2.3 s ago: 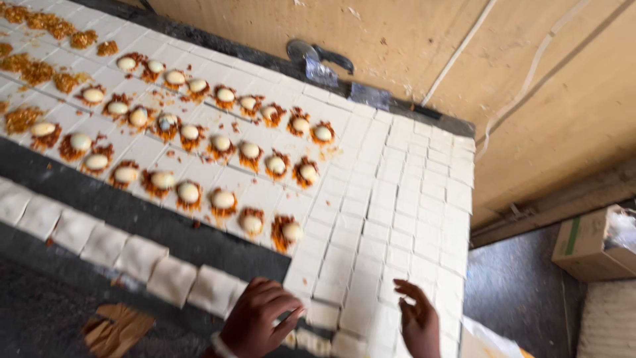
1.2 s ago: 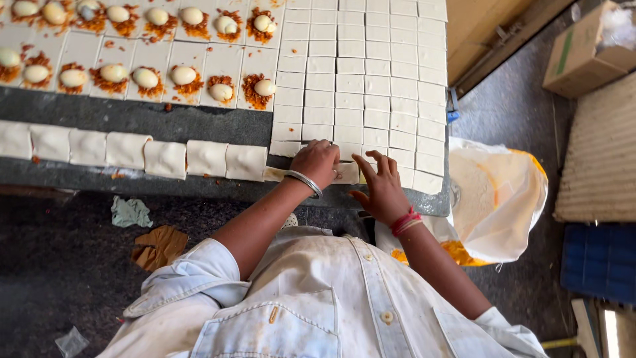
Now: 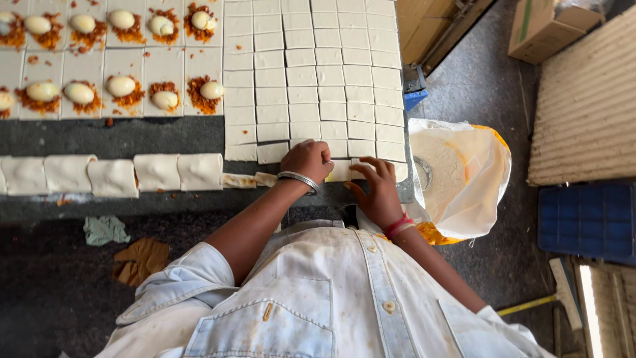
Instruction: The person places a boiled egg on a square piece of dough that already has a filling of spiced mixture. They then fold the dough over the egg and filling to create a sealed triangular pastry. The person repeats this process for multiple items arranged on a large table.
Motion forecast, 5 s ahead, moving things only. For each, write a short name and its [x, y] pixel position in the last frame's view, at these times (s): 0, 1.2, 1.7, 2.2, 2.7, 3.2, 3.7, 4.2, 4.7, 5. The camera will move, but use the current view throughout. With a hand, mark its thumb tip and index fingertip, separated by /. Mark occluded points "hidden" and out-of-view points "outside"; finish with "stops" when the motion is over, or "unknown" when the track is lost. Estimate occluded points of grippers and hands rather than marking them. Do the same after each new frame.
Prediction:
small dough rectangle: [340, 171] hidden hidden hidden hidden hidden hidden hidden hidden [358, 168]
small dough rectangle: [362, 169] [379, 175] [377, 171] [391, 179] hidden hidden hidden [388, 175] stops
small dough rectangle: [399, 172] [399, 172] [399, 172] [413, 177] [428, 183] [428, 179] stops
small dough rectangle: [391, 151] [391, 151] [391, 151] [391, 151] [391, 151] [391, 151] [402, 154] [405, 159] [419, 154] [411, 155]
left hand: [333, 165]/[325, 163] [375, 171]/[363, 168] [376, 169]/[368, 165] [389, 194]/[397, 184] [438, 182]/[422, 179] [434, 182]/[435, 181] [426, 169]/[424, 165] [418, 169]/[416, 152] [430, 158]/[427, 161] [413, 158]/[417, 151]
right hand: [348, 185]/[352, 167] [393, 188]/[399, 172] [395, 182]/[395, 169] [412, 195]/[404, 181] [448, 194]/[453, 179] [445, 191]/[445, 178] [444, 161]/[451, 150] [433, 168]/[439, 157] [454, 169]/[446, 162] [443, 151]/[433, 146]

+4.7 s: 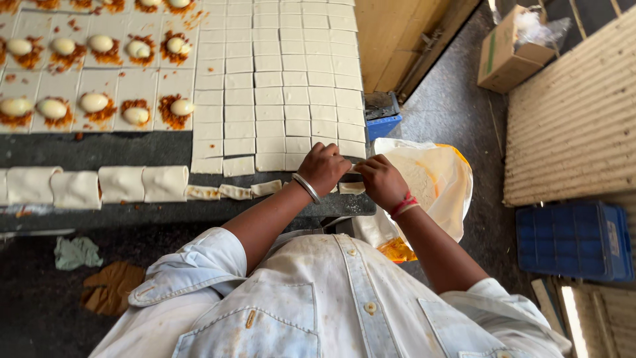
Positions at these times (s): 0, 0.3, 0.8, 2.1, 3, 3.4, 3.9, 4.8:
small dough rectangle: [353, 166] [340, 166] hidden hidden [327, 157] stops
small dough rectangle: [290, 160] [290, 160] [290, 160] [290, 160] [274, 153] [269, 153] hidden hidden
small dough rectangle: [270, 162] [270, 162] [270, 162] [270, 162] [270, 162] [270, 162] [252, 141] [259, 155]
left hand: [343, 167]/[342, 170] [322, 166]/[325, 159] [289, 175]/[287, 173] [267, 164]/[266, 152] [243, 173]/[240, 171] [247, 169]/[247, 164] [234, 161]/[233, 149] [240, 150]/[237, 146]
right hand: [363, 176]/[355, 169] [349, 158]/[341, 153] [306, 172]/[313, 161] [304, 142]/[300, 138] [262, 149]/[262, 142] [268, 159]/[256, 150] [247, 143]/[243, 130] [255, 153]/[253, 141]

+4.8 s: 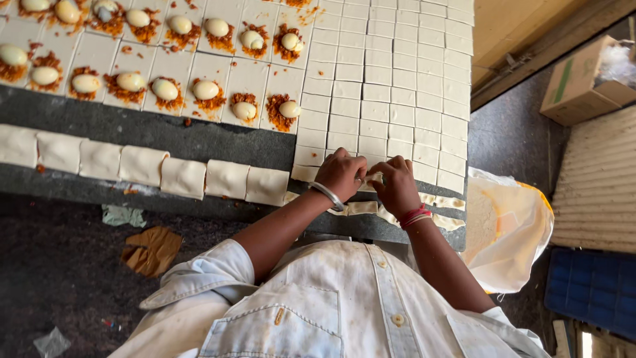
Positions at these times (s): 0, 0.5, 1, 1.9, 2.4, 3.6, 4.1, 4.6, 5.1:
small dough rectangle: [304, 173] [301, 173] [299, 173] [290, 176] [303, 174] hidden hidden hidden hidden
small dough rectangle with red speck: [310, 156] [310, 156] [310, 156] [310, 156] [310, 156] [310, 156] [297, 156] [296, 156] hidden
left hand: [358, 179]/[358, 176] [334, 175]/[336, 170] [289, 172]/[284, 167] [279, 171]/[284, 171] [307, 167]/[298, 164] [321, 179]/[320, 176] [286, 149]/[287, 149] [282, 155]/[288, 153] [324, 143]/[312, 141]
right hand: [372, 184]/[373, 172] [373, 189]/[366, 186] [306, 183]/[303, 165] [296, 182]/[293, 177] [339, 161]/[336, 151] [338, 184]/[334, 175] [296, 163]/[293, 139] [299, 166]/[292, 156] [339, 161]/[336, 151]

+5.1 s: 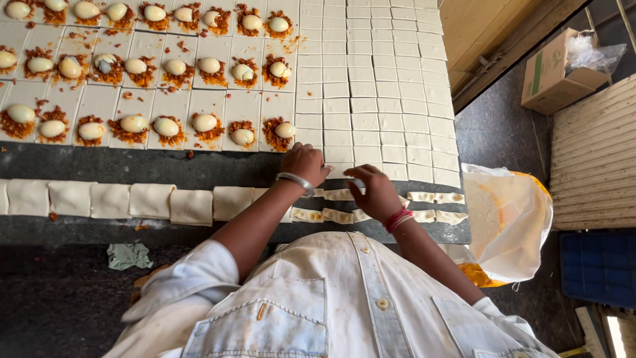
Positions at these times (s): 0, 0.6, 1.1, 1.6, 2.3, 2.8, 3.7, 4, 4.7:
small dough rectangle: [339, 171] [348, 179] [341, 181] [342, 182] stops
small dough rectangle: [396, 172] [396, 172] [396, 172] [396, 172] [396, 172] hidden hidden hidden [408, 180]
left hand: [332, 168]/[319, 168] [339, 180]/[335, 168] [331, 181]/[334, 173] [329, 180]/[334, 179] [343, 170]/[335, 172] [362, 169]/[358, 168] [374, 179]/[378, 169] [393, 201]/[387, 184] [408, 174]/[403, 174]
right hand: [350, 185]/[346, 175] [358, 188]/[355, 168] [349, 189]/[347, 176] [351, 188]/[350, 177] [394, 165]/[393, 157] [393, 178]/[390, 171] [394, 181]/[390, 172] [408, 187]/[401, 178] [457, 184]/[455, 180]

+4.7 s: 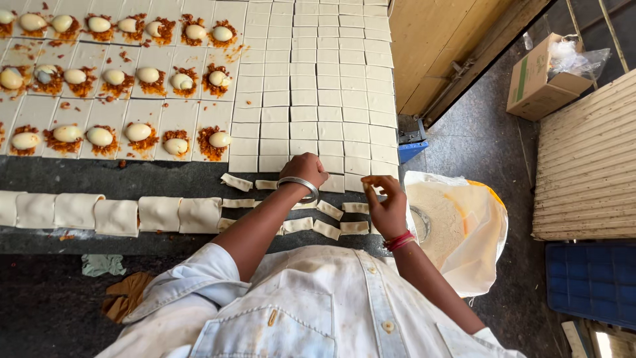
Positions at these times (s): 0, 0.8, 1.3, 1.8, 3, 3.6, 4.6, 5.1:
small dough rectangle: [381, 188] [381, 188] hidden hidden [383, 186] [389, 186] [393, 186] [398, 187]
left hand: [328, 176]/[324, 176] [313, 186]/[319, 185] [320, 205]/[325, 189] [350, 173]/[336, 166] [353, 190]/[351, 191] [380, 181]/[376, 178] [377, 190]/[382, 184] [383, 199]/[385, 192]
right hand: [365, 186]/[364, 182] [333, 198]/[327, 180] [344, 195]/[344, 179] [369, 194]/[369, 184] [385, 184]/[384, 175] [396, 193]/[396, 179] [395, 197]/[391, 179] [400, 197]/[397, 191]

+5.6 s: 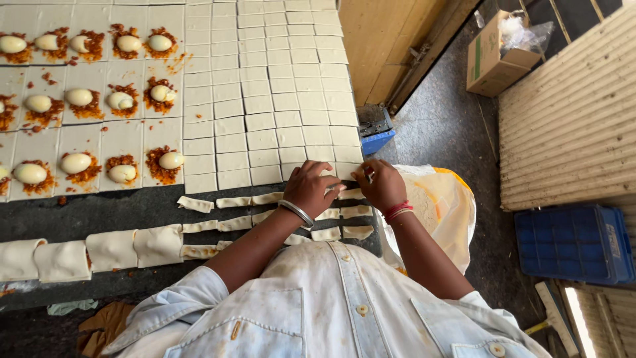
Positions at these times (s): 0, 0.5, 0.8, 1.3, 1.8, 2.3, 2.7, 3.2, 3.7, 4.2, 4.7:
small dough rectangle: [348, 171] [347, 181] [355, 185] [346, 170] stops
small dough rectangle: [290, 171] [290, 171] [290, 171] hidden hidden hidden hidden [288, 160] [282, 165] [288, 162] [273, 170]
left hand: [341, 191]/[338, 185] [342, 185]/[340, 167] [345, 185]/[347, 179] [319, 175]/[319, 174] [314, 175]/[311, 168] [315, 174]/[319, 167] [293, 159]/[295, 158] [260, 168]/[255, 161] [260, 174]/[245, 169] [262, 165]/[255, 159] [262, 172]/[267, 171]
right hand: [356, 176]/[364, 172] [353, 180]/[361, 171] [365, 183]/[357, 177] [345, 160]/[342, 156] [326, 156]/[333, 144] [333, 167]/[328, 165] [327, 146]/[322, 142] [295, 155]/[306, 144] [289, 165]/[295, 157] [292, 162]/[294, 156] [293, 168]/[288, 165]

